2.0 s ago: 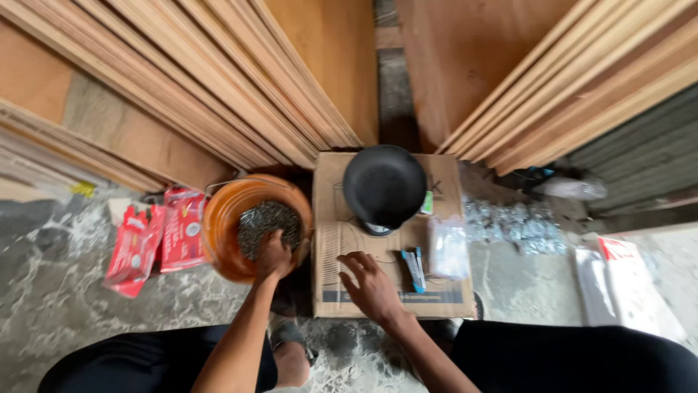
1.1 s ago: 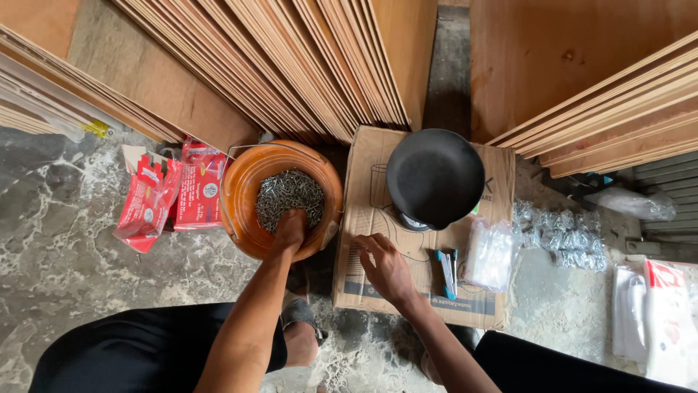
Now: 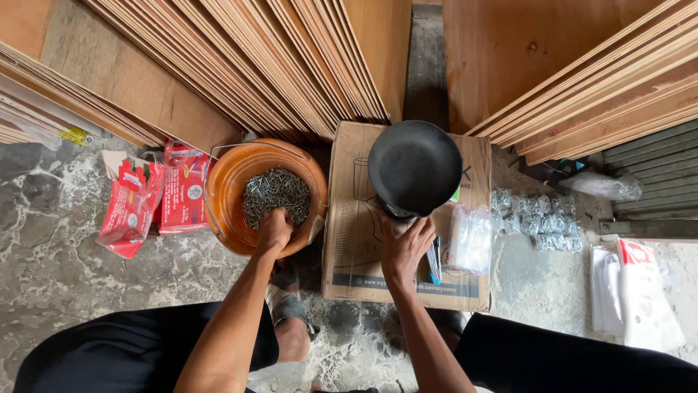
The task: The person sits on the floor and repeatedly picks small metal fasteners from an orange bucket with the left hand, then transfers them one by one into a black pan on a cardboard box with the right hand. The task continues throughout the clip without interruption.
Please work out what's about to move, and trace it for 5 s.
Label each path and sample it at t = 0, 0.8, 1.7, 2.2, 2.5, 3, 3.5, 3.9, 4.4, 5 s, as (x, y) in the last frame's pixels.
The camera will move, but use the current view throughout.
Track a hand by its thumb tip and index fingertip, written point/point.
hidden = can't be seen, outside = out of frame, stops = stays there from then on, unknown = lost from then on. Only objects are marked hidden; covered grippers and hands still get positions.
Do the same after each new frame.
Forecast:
small pinch of silver nails: hidden (287, 215) (372, 211) (402, 198) (422, 190) (398, 185) stops
left hand: (290, 221)/(290, 224) (291, 219)/(294, 214) (369, 218)/(376, 214) (378, 209)/(376, 200) (298, 201)/(300, 190) (291, 211)/(293, 202) (287, 226)/(285, 211) (285, 209)/(286, 214) (282, 210)/(286, 201) (397, 199)/(406, 199)
right hand: (384, 218)/(425, 208) (387, 232)/(403, 218) (388, 233)/(383, 226) (436, 203)/(415, 198) (432, 175)/(414, 184) (416, 180)/(415, 175) (356, 244)/(345, 241) (348, 247)/(337, 248) (352, 246)/(342, 245) (406, 188)/(391, 189)

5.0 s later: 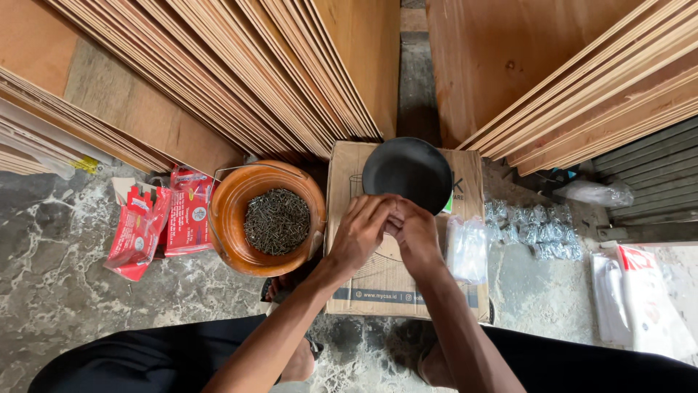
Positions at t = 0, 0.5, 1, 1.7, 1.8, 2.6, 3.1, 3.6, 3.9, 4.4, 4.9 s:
small pinch of silver nails: hidden hidden hidden hidden hidden (317, 182) (413, 198) hidden hidden hidden hidden
left hand: (389, 210)/(397, 209) (308, 193)/(309, 184) (296, 238)/(291, 220) (289, 234)/(292, 233) (290, 235)/(294, 236) (316, 187)/(318, 182) (383, 189)/(386, 186) (282, 221)/(279, 216) (281, 235)/(283, 220) (286, 239)/(289, 234) (290, 202)/(287, 187)
right hand: (398, 200)/(384, 201) (418, 183)/(416, 179) (348, 248)/(338, 243) (354, 234)/(347, 223) (353, 235)/(346, 223) (356, 228)/(347, 220) (422, 186)/(410, 185) (389, 204)/(382, 192) (362, 220)/(352, 208) (356, 224)/(346, 217) (363, 225)/(352, 218)

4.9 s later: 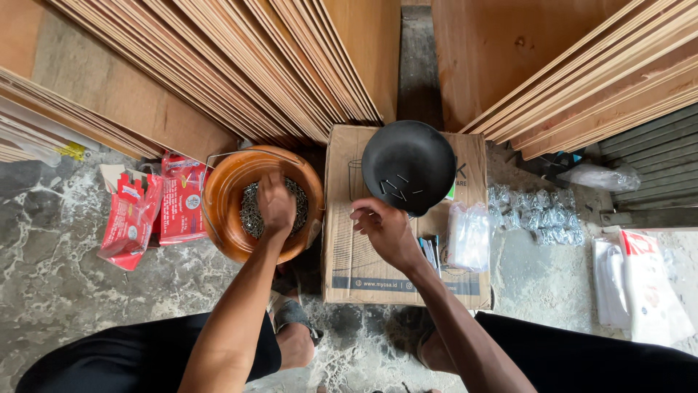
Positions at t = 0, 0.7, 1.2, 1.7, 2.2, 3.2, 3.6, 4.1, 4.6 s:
left hand: (286, 191)/(283, 175) (402, 176)/(412, 167) (305, 149)/(314, 158) (284, 217)/(284, 209) (281, 224)/(282, 221) (291, 192)/(294, 191) (382, 187)/(386, 182) (311, 178)/(316, 176) (285, 229)/(289, 222)
right hand: (363, 216)/(351, 209) (419, 172)/(405, 167) (433, 162)/(429, 160) (365, 215)/(354, 206) (353, 231)/(345, 227) (349, 230)/(342, 225) (401, 168)/(375, 184) (425, 166)/(412, 168) (361, 210)/(356, 206)

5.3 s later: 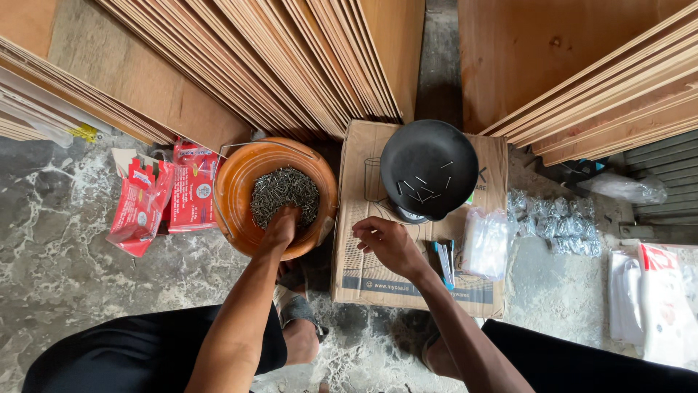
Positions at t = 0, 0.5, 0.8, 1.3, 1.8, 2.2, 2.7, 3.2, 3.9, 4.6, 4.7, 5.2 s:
small pinch of silver nails: hidden hidden hidden hidden hidden hidden hidden hidden hidden (330, 179) (358, 175) (426, 186)
left hand: (293, 228)/(301, 219) (294, 222)/(299, 217) (308, 195)/(311, 190) (408, 192)/(413, 189) (309, 174)/(313, 174) (285, 217)/(294, 206) (290, 222)/(293, 210) (299, 214)/(303, 220) (300, 220)/(309, 211) (325, 172)/(329, 169) (355, 169)/(358, 165) (380, 177)/(392, 165)
right hand: (360, 233)/(353, 230) (363, 232)/(355, 229) (365, 233)/(356, 227) (438, 172)/(407, 177) (448, 176)/(431, 174) (431, 174)/(423, 169) (357, 225)/(349, 220) (361, 227)/(354, 225) (367, 231)/(359, 226) (371, 226)/(361, 219) (385, 212)/(376, 199) (442, 175)/(423, 175)

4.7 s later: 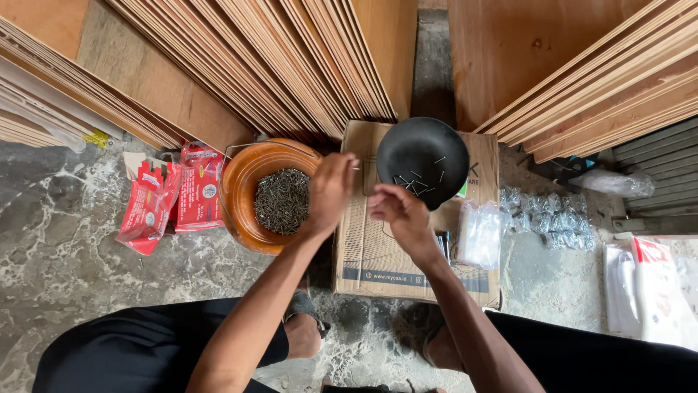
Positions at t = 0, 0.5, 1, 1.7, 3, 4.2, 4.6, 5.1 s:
small pinch of silver nails: (356, 167) (420, 176) hidden hidden hidden hidden hidden hidden
left hand: (353, 161)/(355, 157) (376, 168)/(387, 156) (295, 210)/(300, 202) (299, 210)/(306, 215) (378, 170)/(388, 168) (293, 220)/(301, 213) (296, 218)/(300, 212) (297, 219)/(301, 222)
right hand: (381, 200)/(373, 188) (434, 165)/(417, 167) (391, 187)/(381, 185) (359, 220)/(351, 214) (407, 185)/(394, 181) (378, 194)/(367, 194) (361, 213)/(352, 211) (358, 215)/(351, 214)

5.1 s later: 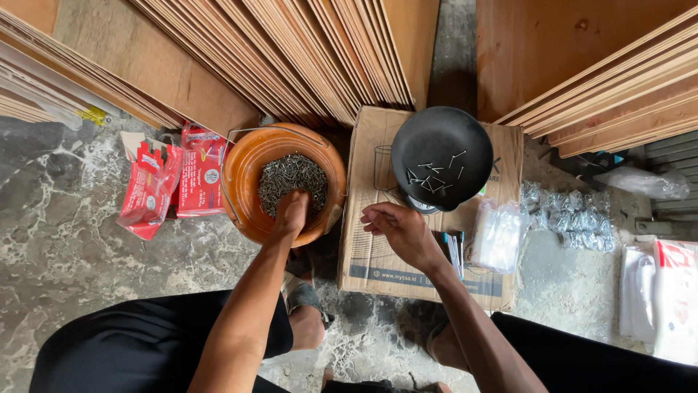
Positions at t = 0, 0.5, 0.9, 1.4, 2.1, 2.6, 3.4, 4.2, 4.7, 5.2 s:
small pinch of silver nails: hidden hidden (402, 176) (436, 179) hidden hidden hidden hidden hidden hidden
left hand: (304, 209)/(308, 211) (319, 183)/(318, 179) (404, 176)/(399, 170) (384, 165)/(383, 162) (309, 206)/(315, 196) (309, 210)/(312, 201) (306, 214)/(309, 207) (423, 185)/(431, 180) (318, 171)/(321, 165) (299, 206)/(305, 198)
right hand: (372, 216)/(363, 213) (375, 220)/(365, 215) (416, 180)/(402, 176) (460, 170)/(435, 170) (391, 199)/(382, 191) (370, 218)/(359, 209) (374, 222)/(363, 213) (451, 167)/(425, 168) (462, 169)/(456, 165) (405, 181)/(392, 177)

